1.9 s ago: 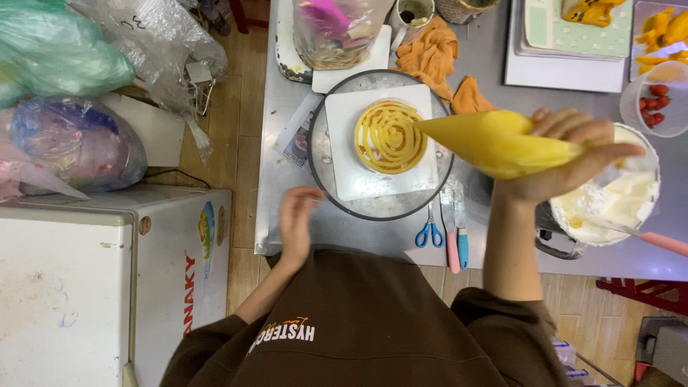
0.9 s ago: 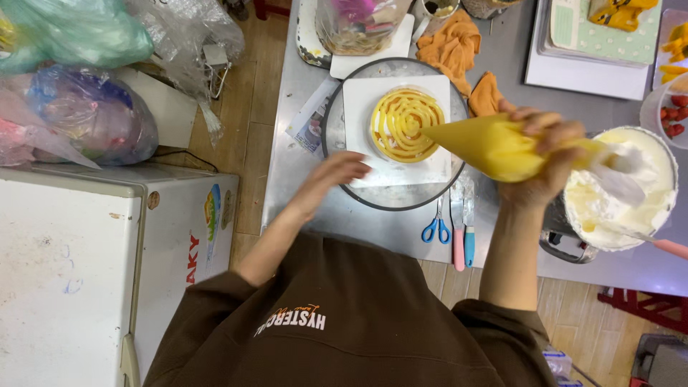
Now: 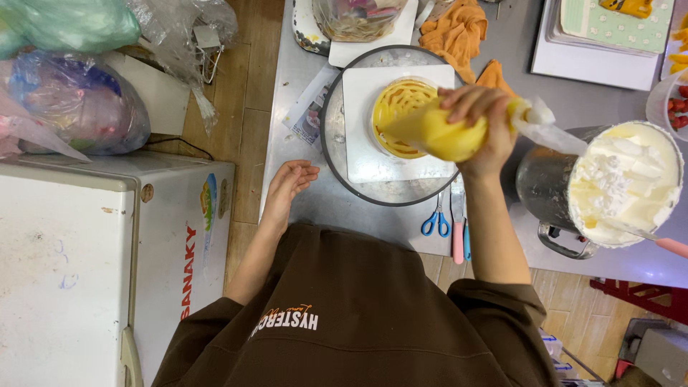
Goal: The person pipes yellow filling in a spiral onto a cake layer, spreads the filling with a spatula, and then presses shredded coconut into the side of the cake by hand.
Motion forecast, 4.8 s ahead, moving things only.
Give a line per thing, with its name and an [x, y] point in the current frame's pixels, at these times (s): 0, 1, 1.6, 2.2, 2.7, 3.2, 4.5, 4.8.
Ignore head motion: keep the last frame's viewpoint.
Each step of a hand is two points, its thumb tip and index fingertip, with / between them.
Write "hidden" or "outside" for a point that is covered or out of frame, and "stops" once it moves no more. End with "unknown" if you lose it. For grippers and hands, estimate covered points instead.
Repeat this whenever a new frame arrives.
large yellow piping bag: [451, 129] [496, 151] [490, 191] [513, 324] [448, 342] outside outside outside
round metal turntable with cake: [396, 125] [390, 127] [401, 111] [384, 75] stops
left hand: [297, 167]/[310, 164] [330, 180]/[341, 178] [383, 205]/[387, 193] [450, 306]/[448, 307] [389, 302]/[390, 297] outside outside outside
right hand: [505, 98]/[476, 120] [553, 145]/[517, 145] [526, 208]/[522, 187] [543, 294]/[536, 287] [517, 372]/[490, 367] outside outside outside

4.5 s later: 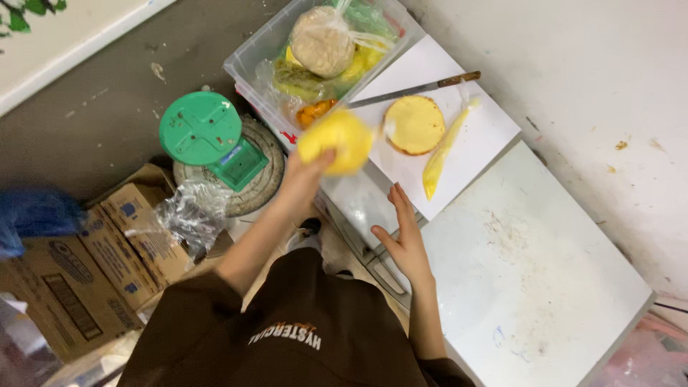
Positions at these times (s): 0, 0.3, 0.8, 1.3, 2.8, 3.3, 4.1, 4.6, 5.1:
large yellow piping bag: [337, 143] [382, 94] [394, 150] hidden hidden hidden hidden hidden hidden
left hand: [335, 154]/[332, 131] [373, 119]/[374, 98] [445, 225]/[458, 208] outside outside outside outside outside outside
right hand: [373, 231]/[392, 191] [397, 264]/[408, 239] [422, 309]/[431, 293] outside outside outside outside outside outside

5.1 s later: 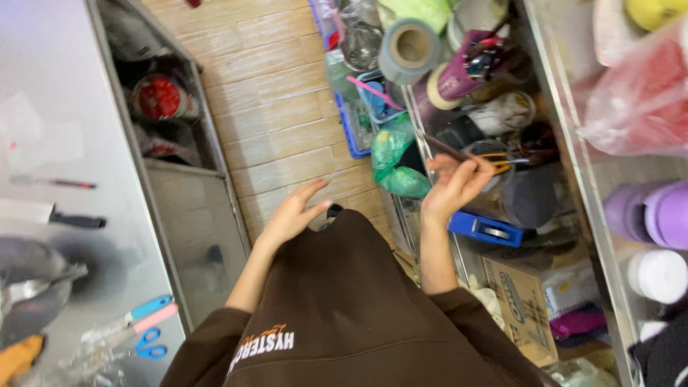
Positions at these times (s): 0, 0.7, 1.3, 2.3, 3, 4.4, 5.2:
small offset spatula with dark red handle: [59, 182] [59, 182] [59, 182] [59, 182] [59, 182] outside outside
small palette knife with dark handle: [451, 152] [300, 203] [483, 76] hidden hidden hidden hidden
left hand: [328, 204]/[324, 181] [230, 176]/[259, 151] [262, 179]/[281, 169] [247, 193]/[264, 181] [32, 285]/[43, 263] outside outside
right hand: [469, 159]/[470, 155] [325, 216]/[327, 202] [505, 114]/[506, 100] [381, 131]/[395, 111] [222, 200]/[209, 186] outside outside

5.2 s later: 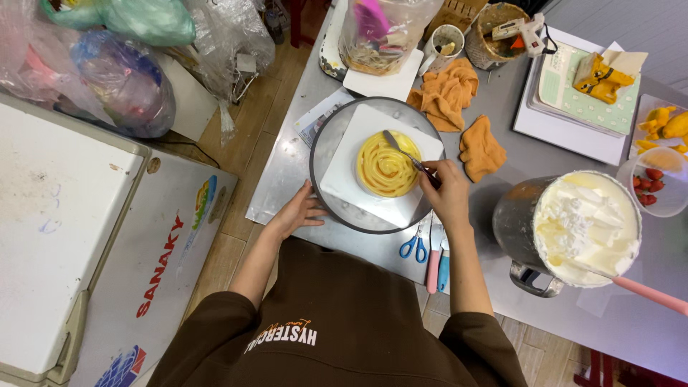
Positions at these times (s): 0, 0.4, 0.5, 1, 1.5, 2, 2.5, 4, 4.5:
small offset spatula with dark red handle: [411, 158] [403, 166] [400, 167] [404, 154] [405, 155] [413, 158] [428, 163] [449, 189] outside
left hand: [306, 181]/[316, 185] [288, 162]/[298, 147] [285, 163]/[292, 147] [291, 177]/[308, 169] [285, 181]/[307, 176] [274, 178]/[306, 168] [284, 165]/[314, 166] [341, 217]/[338, 222] [607, 97]/[598, 81]
right hand: [422, 174]/[426, 166] [415, 180]/[418, 172] [412, 181]/[415, 173] [417, 170]/[418, 160] [417, 170]/[418, 159] [423, 171]/[426, 160] [439, 177]/[441, 166] [453, 207]/[446, 204] [647, 325]/[644, 317]

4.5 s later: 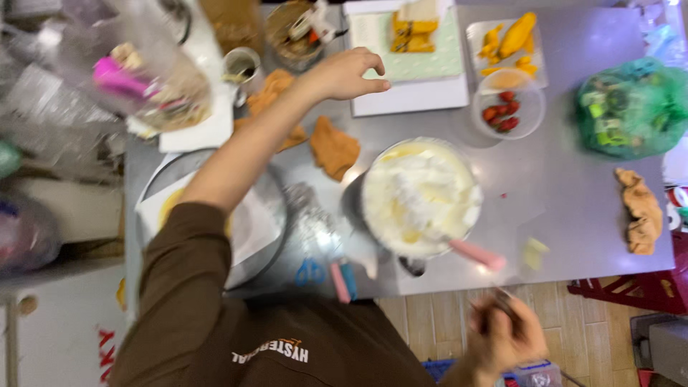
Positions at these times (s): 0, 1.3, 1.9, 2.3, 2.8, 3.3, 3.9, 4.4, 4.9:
round metal turntable with cake: [231, 220] [231, 220] [231, 220] [231, 220] [231, 220] [238, 226] [238, 224] [238, 231] [233, 242]
small offset spatula with dark red handle: [511, 290] [417, 331] outside outside outside [313, 368] [344, 332] outside outside
beige paper napkin: [419, 11] [382, 205] [218, 357] [188, 335] [187, 307] [169, 324] [169, 324] [169, 324] [185, 335]
blue-handled scissors: [310, 269] [310, 269] [310, 269] [310, 269] [310, 269] [310, 269] [310, 269] [304, 311] [289, 363]
left hand: [385, 87]/[377, 70] [354, 206]/[372, 197] [214, 361]/[205, 349] [183, 337]/[164, 318] [204, 297]/[194, 289] [220, 294]/[217, 282] [224, 303]/[229, 287] [227, 312]/[228, 298] [206, 313]/[200, 300]
right hand: [501, 312]/[500, 300] [425, 293]/[429, 279] outside outside/[272, 386] [317, 368]/[322, 355] [366, 307]/[371, 295] [378, 272]/[383, 262] [313, 290]/[316, 277] [332, 267]/[331, 258]

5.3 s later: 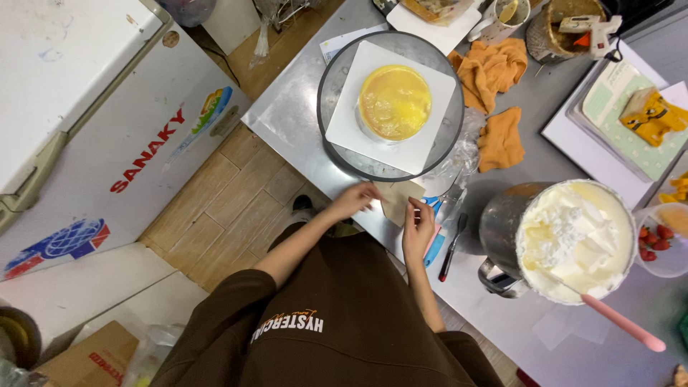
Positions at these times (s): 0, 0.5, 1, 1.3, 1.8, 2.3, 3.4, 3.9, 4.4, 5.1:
round metal turntable with cake: [390, 105] [375, 120] [382, 119] [391, 132] [395, 200] [395, 200] [395, 200] [395, 200] [395, 200] [392, 213]
beige paper napkin: [399, 200] [409, 275] stops
clear bag of shredded coconut: hidden hidden hidden hidden hidden hidden outside outside [206, 222] [299, 223]
left hand: [371, 197]/[376, 189] [292, 131]/[297, 121] [331, 152]/[324, 144] [345, 163]/[336, 149] [273, 226]/[273, 216] [71, 339]/[79, 326] outside outside [164, 164]/[151, 163] [318, 214]/[330, 181]
right hand: [410, 206]/[410, 200] [381, 199]/[368, 203] [436, 187]/[437, 179] [427, 189]/[450, 177] [316, 247]/[310, 239] [122, 332]/[81, 342] outside outside [245, 263]/[245, 263] [366, 268]/[363, 261]

